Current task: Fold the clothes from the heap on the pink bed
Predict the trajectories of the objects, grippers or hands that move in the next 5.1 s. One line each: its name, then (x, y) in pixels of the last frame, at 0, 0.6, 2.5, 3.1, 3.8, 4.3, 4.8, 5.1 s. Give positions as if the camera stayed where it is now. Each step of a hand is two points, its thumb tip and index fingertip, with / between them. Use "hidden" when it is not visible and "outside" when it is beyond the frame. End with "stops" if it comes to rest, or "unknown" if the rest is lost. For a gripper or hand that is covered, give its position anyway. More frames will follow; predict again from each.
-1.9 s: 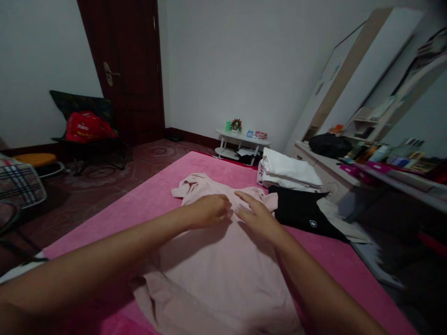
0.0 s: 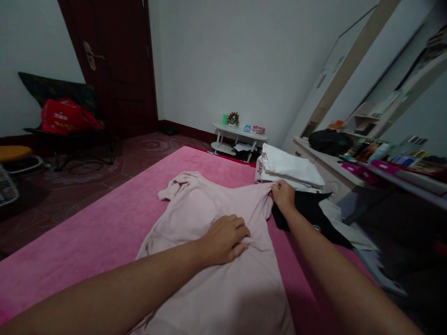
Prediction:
left hand: (250, 247)/(249, 238) (247, 237)/(249, 238) (233, 200)/(230, 195) (214, 194)/(214, 186) (223, 218)/(228, 206) (213, 216)/(221, 206) (213, 220)/(221, 208) (215, 217)/(220, 210)
right hand: (275, 184)/(271, 183) (244, 194)/(240, 185) (233, 205)/(231, 197) (246, 201)/(248, 193) (228, 212)/(227, 201) (223, 219)/(225, 202) (220, 227)/(219, 205) (216, 225)/(218, 206)

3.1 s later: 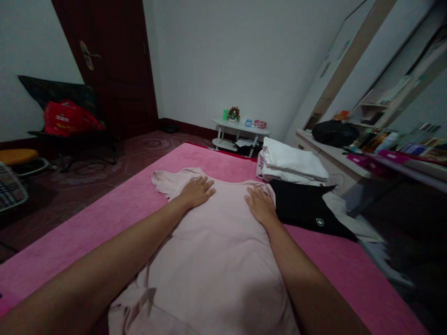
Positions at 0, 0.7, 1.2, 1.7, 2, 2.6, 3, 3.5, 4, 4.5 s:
light pink T-shirt: (215, 247) (214, 249) (213, 248) (213, 249) (212, 249) (213, 251) (214, 255) (214, 262) (211, 268) (207, 272)
left hand: (215, 190)/(214, 183) (223, 214)/(229, 202) (214, 213)/(222, 202) (214, 217)/(222, 204) (215, 213)/(221, 206) (213, 216)/(220, 206) (224, 221)/(224, 223) (179, 267)/(189, 266) outside/(129, 319) outside
right hand: (247, 196)/(249, 189) (228, 208)/(228, 197) (224, 215)/(226, 199) (221, 223)/(220, 201) (217, 221)/(219, 203) (225, 222)/(221, 203) (229, 216)/(223, 205) (277, 284)/(259, 287) (297, 320)/(268, 303) outside/(270, 333)

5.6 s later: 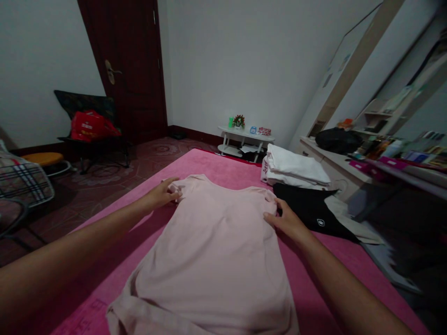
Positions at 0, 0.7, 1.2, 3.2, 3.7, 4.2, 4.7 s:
light pink T-shirt: (218, 249) (225, 233) (226, 231) (231, 198) (232, 201) (225, 243) (227, 248)
left hand: (185, 194)/(181, 179) (193, 184)/(192, 168) (172, 234)/(190, 229) (192, 166)/(196, 178) (184, 215)/(186, 221) (144, 297)/(166, 285) (190, 228)/(193, 221)
right hand: (265, 214)/(271, 199) (267, 199)/(262, 190) (287, 264)/(266, 256) (276, 201)/(269, 194) (283, 230)/(283, 234) (307, 311)/(283, 293) (282, 249)/(279, 247)

